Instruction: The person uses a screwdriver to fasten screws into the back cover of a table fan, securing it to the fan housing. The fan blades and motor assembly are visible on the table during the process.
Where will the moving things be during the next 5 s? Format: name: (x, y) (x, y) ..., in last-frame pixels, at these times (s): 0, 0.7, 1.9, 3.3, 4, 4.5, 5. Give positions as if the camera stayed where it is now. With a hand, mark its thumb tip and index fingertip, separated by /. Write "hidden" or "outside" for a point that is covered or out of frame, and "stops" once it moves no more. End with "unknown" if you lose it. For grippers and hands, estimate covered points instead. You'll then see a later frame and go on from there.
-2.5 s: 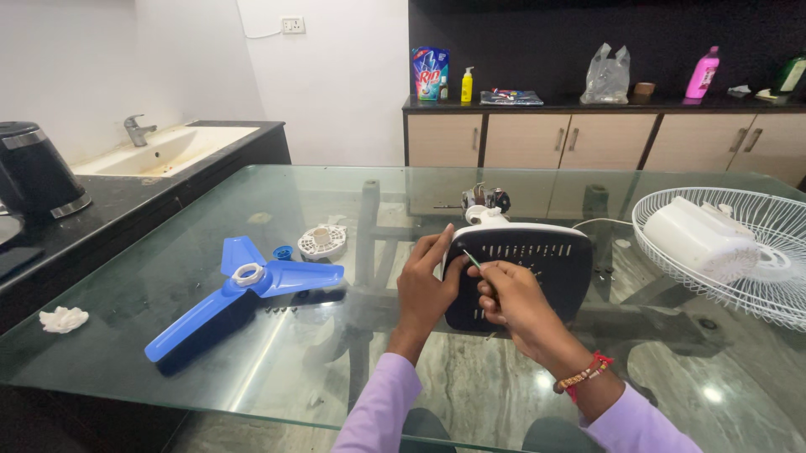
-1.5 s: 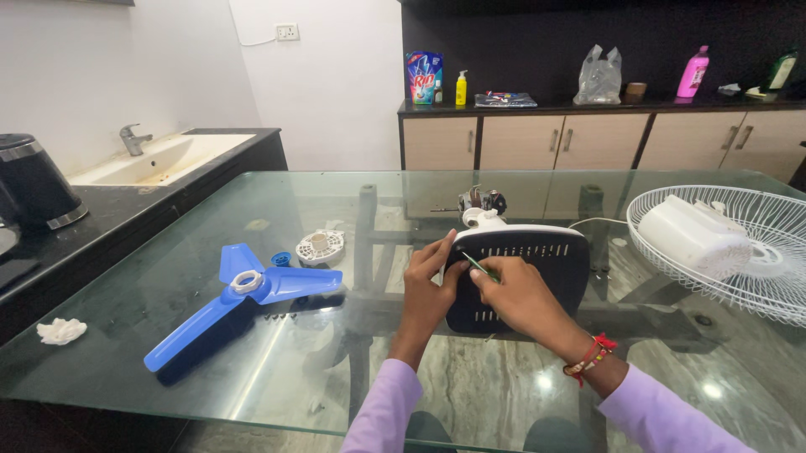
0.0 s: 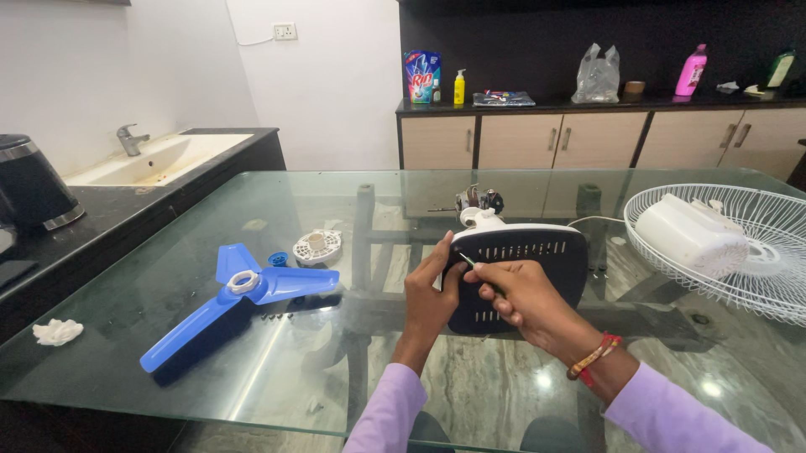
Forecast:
green-handled screwdriver: (484, 276) (487, 265) (470, 263) (474, 268) (467, 261) (475, 263) (464, 263)
right hand: (481, 265)/(470, 277) (483, 266)/(489, 264) (476, 282)/(480, 266) (475, 264)/(478, 287) (477, 287)/(474, 264) (478, 262)/(481, 283) (481, 288)/(472, 260)

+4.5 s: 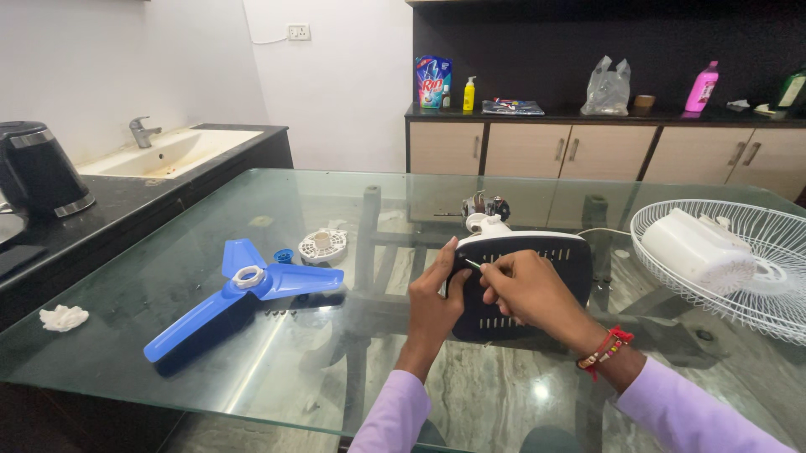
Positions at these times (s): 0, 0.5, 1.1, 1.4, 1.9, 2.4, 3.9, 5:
green-handled screwdriver: (484, 271) (473, 269) (491, 273) (479, 268) (476, 266) (519, 263) (647, 376) hidden
right hand: (487, 269)/(489, 290) (489, 295)/(481, 267) (483, 265)/(497, 279) (481, 286)/(490, 286) (491, 294)/(492, 267) (540, 289)/(526, 262) (587, 284)/(601, 265) (581, 275)/(583, 273)

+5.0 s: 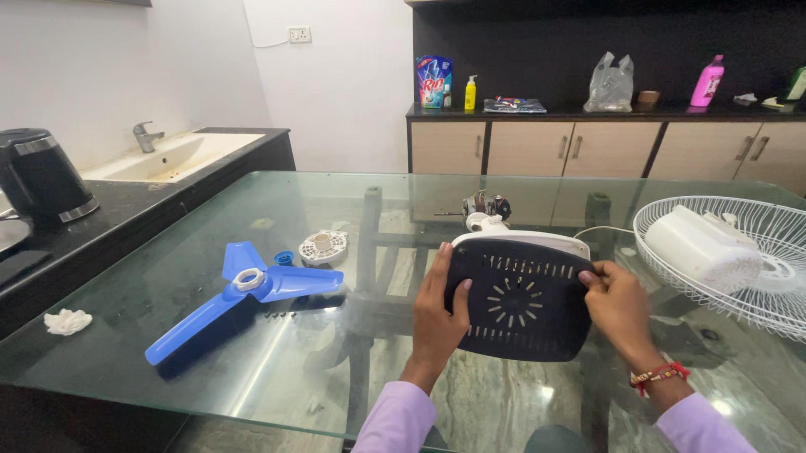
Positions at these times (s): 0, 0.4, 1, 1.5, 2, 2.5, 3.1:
left hand: (465, 281)/(446, 244) (463, 280)/(443, 246) (455, 277)/(441, 250) (455, 254)/(435, 262) (456, 256)/(434, 259) (460, 262)/(442, 272) (464, 257)/(442, 266)
right hand: (582, 274)/(584, 272) (570, 287)/(570, 289) (569, 294)/(572, 288) (575, 280)/(574, 274) (580, 276)/(581, 267) (577, 269)/(583, 251) (538, 279)/(554, 256)

